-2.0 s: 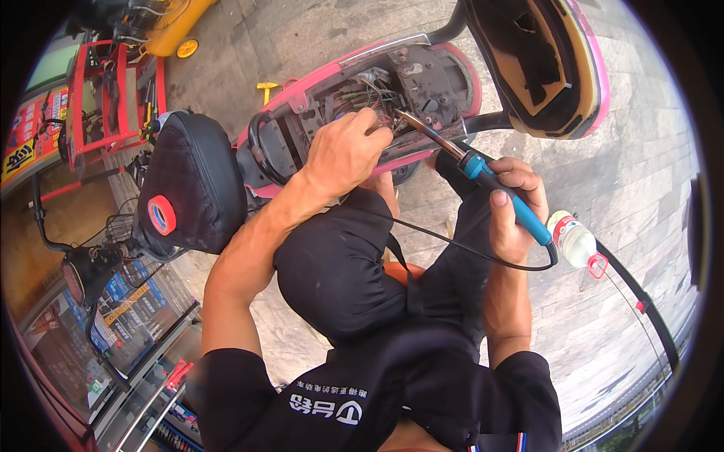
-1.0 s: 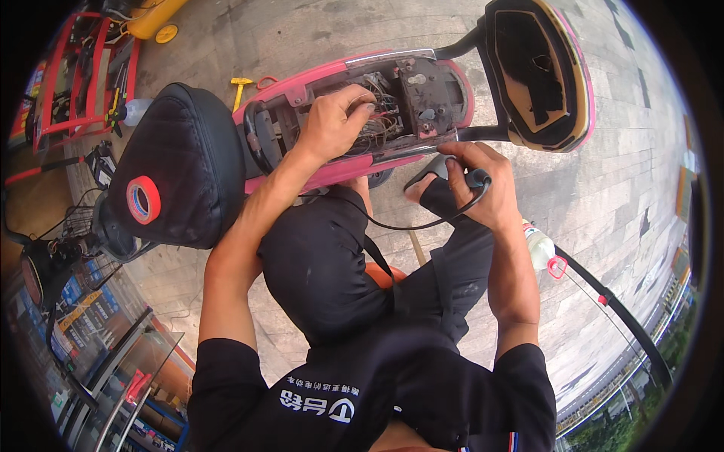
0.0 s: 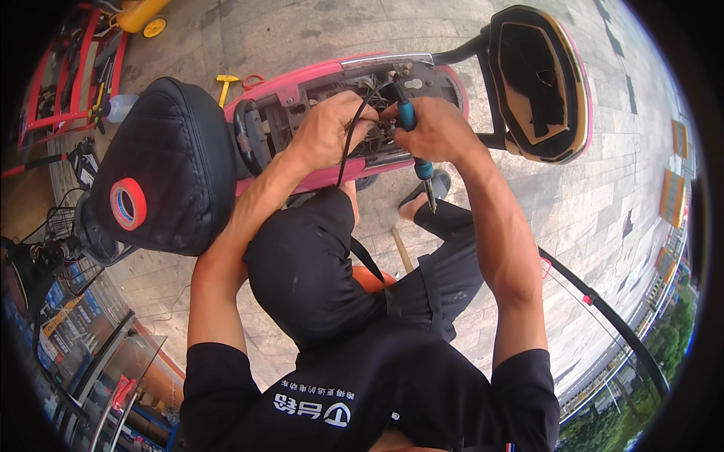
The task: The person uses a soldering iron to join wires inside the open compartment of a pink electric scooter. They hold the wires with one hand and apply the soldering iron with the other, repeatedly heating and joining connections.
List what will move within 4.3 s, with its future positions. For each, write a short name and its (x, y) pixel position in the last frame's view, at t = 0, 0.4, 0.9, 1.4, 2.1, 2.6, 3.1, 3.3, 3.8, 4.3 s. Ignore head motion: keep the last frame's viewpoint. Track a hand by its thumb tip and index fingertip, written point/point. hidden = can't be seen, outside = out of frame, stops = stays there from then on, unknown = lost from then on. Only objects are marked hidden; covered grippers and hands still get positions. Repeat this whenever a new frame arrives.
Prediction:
blue-handled soldering iron: (420, 158) (414, 169) (405, 178) (393, 199) (382, 181) (372, 180) (428, 209) (462, 225) (483, 234) (481, 198)
left hand: (368, 125)/(371, 117) (368, 129)/(370, 115) (363, 122)/(357, 110) (357, 125)/(355, 114) (353, 130)/(350, 123) (352, 134)/(351, 127) (348, 129)/(347, 123) (347, 125)/(347, 119) (348, 123)/(345, 116) (348, 125)/(343, 112)
right hand: (401, 131)/(386, 114) (400, 144)/(390, 118) (393, 156)/(388, 120) (378, 184)/(377, 128) (374, 185)/(378, 127) (362, 188)/(371, 130) (411, 204)/(422, 143) (459, 212)/(476, 165) (505, 232)/(516, 203) (520, 272)/(510, 221)

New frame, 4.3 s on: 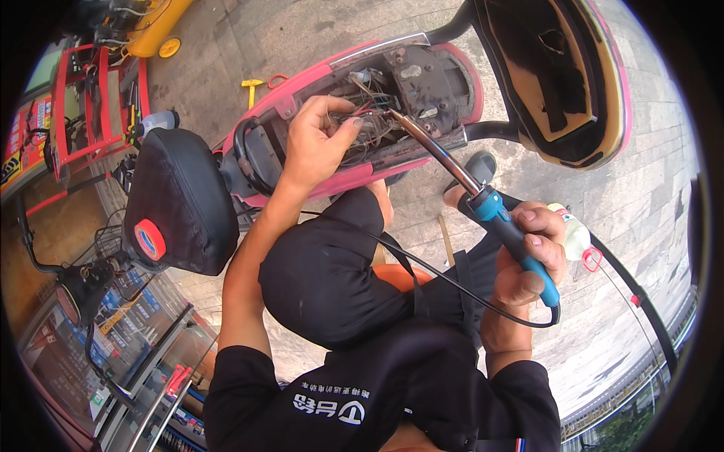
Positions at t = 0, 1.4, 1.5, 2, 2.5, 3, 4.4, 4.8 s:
blue-handled soldering iron: (490, 209) (496, 250) (481, 252) (444, 192) (457, 188) (529, 239) (479, 168) (466, 170)
thin silver solder wire: (364, 113) (363, 133) (376, 146) (398, 154) (399, 140) (325, 114) (342, 114) (347, 123)
left hand: (354, 126)/(348, 113) (348, 145)/(356, 136) (358, 157)/(367, 146) (369, 161)/(378, 150) (343, 142)/(346, 131) (313, 116)/(312, 106) (321, 126)/(325, 114) (321, 127)/(322, 121)
right hand: (532, 302)/(526, 238) (492, 264)/(491, 257) (454, 220)/(447, 204) (416, 164)/(419, 156) (447, 150)/(447, 147) (571, 325)/(562, 265) (535, 207)/(511, 190) (526, 202)/(496, 188)

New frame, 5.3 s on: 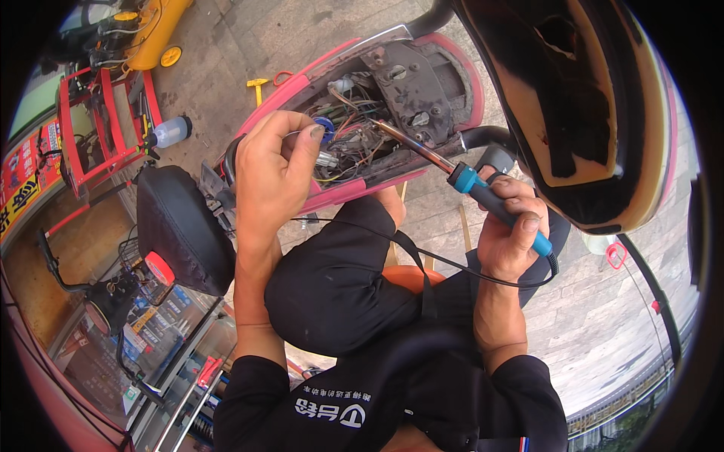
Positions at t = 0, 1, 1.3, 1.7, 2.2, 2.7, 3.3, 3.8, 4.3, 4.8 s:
left hand: (316, 129)/(309, 128) (316, 123)/(313, 128) (317, 124)/(313, 129) (318, 125)/(315, 128) (320, 123)/(316, 128) (326, 126)/(322, 131) stops
right hand: (533, 226)/(507, 206) (524, 223)/(499, 205) (522, 223)/(499, 204) (524, 222)/(498, 205) (524, 222)/(498, 205) (524, 223)/(499, 207) (523, 222)/(499, 207) (513, 222)/(494, 209) stops

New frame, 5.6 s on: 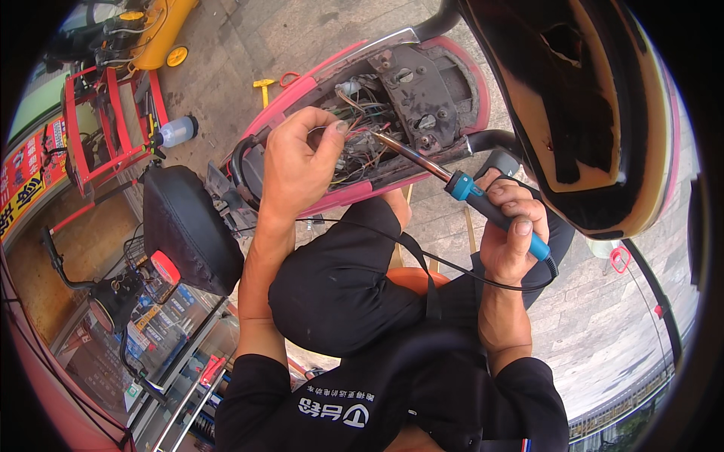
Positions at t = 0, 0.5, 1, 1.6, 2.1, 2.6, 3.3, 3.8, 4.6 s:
left hand: (339, 127)/(333, 130) (343, 126)/(335, 127) (348, 128)/(343, 128) (337, 131)/(334, 133) (332, 129)/(328, 132) (347, 129)/(343, 128) (348, 129)/(344, 126) (340, 131)/(346, 122) (344, 134)/(351, 124)

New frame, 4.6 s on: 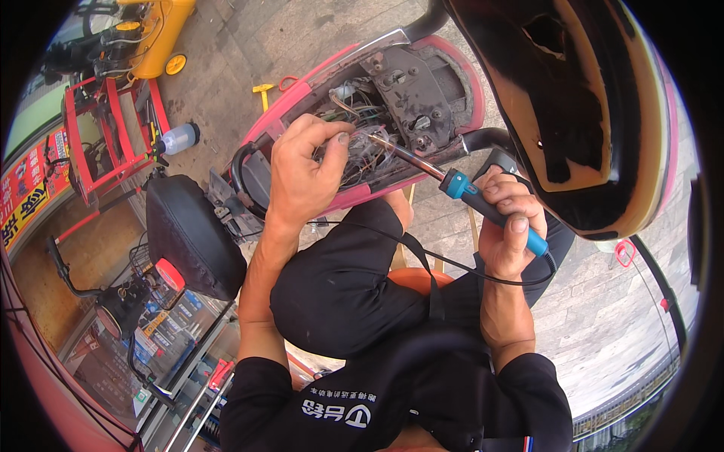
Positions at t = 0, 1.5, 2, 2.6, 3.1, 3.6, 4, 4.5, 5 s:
blue-handled soldering iron: (458, 185) (468, 202) (443, 211) (435, 214) (435, 213) (435, 213) (432, 213) (434, 213) (445, 197)
thin silver solder wire: (353, 134) (315, 141) (343, 142) stops
left hand: (340, 139)/(346, 129) (304, 143)/(304, 135) (334, 149)/(327, 143) (336, 149)/(332, 143) stops
right hand: (519, 223)/(500, 210) (493, 250)/(497, 221) (459, 254)/(466, 234) (447, 258)/(454, 239) (449, 257)/(455, 238) (450, 257)/(455, 239) (445, 257)/(448, 243) (446, 257)/(452, 242) (477, 226)/(474, 206)

